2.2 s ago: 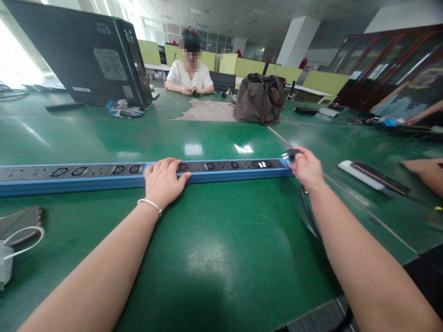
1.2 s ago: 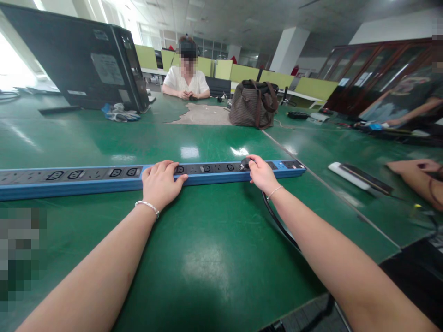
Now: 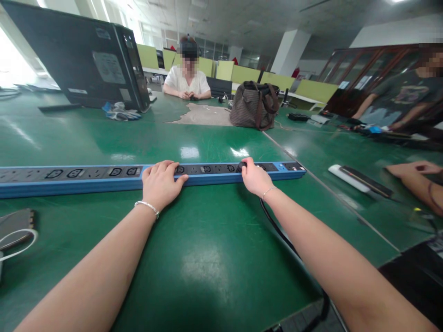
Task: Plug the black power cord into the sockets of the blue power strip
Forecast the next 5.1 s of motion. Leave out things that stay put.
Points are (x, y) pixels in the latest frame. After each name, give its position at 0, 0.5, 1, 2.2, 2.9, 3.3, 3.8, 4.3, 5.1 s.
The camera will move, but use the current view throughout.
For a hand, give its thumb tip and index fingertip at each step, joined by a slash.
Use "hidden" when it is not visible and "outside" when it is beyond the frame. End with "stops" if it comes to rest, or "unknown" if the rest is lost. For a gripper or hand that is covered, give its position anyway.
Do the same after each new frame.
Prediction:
black power cord with plug: (243, 166) (242, 166) (243, 166) (248, 168) (245, 160) (233, 150) (187, 159) (189, 163) (193, 168)
left hand: (185, 173)/(179, 164) (185, 174)/(179, 164) (185, 174)/(179, 164) (244, 168)/(246, 161) (246, 161)/(247, 153) (236, 152)/(233, 141) (190, 159)/(190, 152) (192, 163)/(191, 154) (196, 169)/(197, 161)
right hand: (244, 166)/(242, 161) (243, 167)/(242, 162) (241, 162)/(239, 161) (253, 169)/(246, 163) stops

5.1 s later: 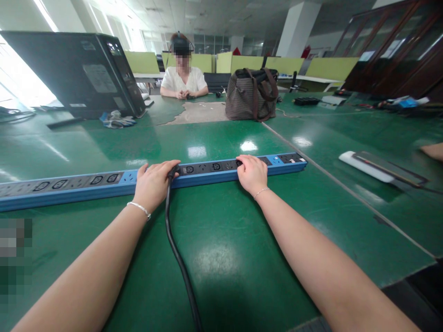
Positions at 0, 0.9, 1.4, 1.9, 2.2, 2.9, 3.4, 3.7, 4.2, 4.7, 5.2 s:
black power cord with plug: (174, 171) (175, 171) (175, 171) (174, 172) (174, 170) (120, 158) (121, 167) (123, 170) (126, 175) stops
left hand: (177, 172)/(179, 163) (181, 175)/(179, 164) (179, 175)/(179, 163) (178, 174)/(178, 164) (177, 173)/(177, 163) (129, 159)/(124, 147) (126, 171)/(125, 159) (127, 173)/(126, 162) (131, 180)/(132, 167) stops

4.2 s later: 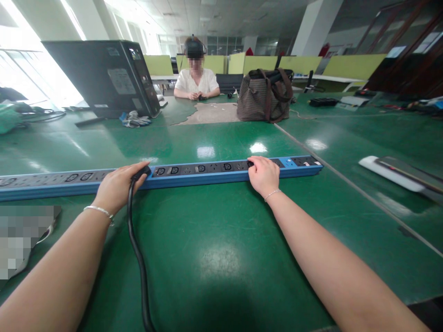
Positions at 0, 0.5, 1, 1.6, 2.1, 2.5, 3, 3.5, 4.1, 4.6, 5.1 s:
black power cord with plug: (143, 172) (143, 172) (143, 171) (143, 171) (114, 162) (81, 166) (95, 169) (97, 174) (100, 175) stops
left hand: (148, 176)/(149, 164) (147, 174)/(149, 163) (148, 173)/(148, 165) (147, 174)/(147, 166) (116, 167)/(110, 153) (85, 169)/(84, 160) (95, 172)/(98, 164) (93, 182)/(98, 164) unknown

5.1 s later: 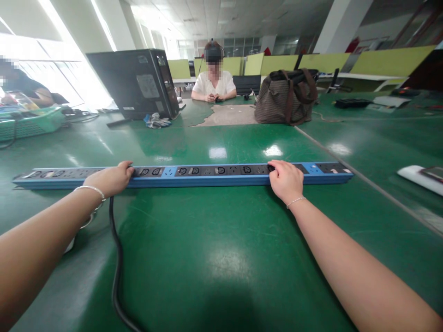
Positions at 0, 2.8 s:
black power cord with plug: (129, 172) (109, 132)
left hand: (134, 168)/(129, 164) (114, 132)/(110, 145)

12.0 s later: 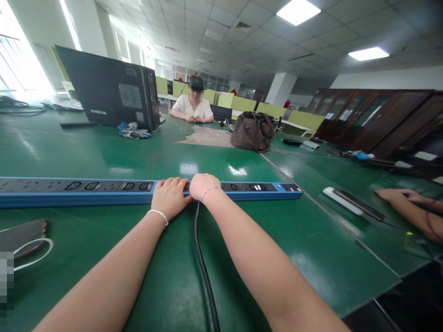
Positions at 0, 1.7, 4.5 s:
black power cord with plug: (199, 194) (248, 174) hidden
right hand: (194, 187)/(195, 187) (252, 172)/(251, 171) unknown

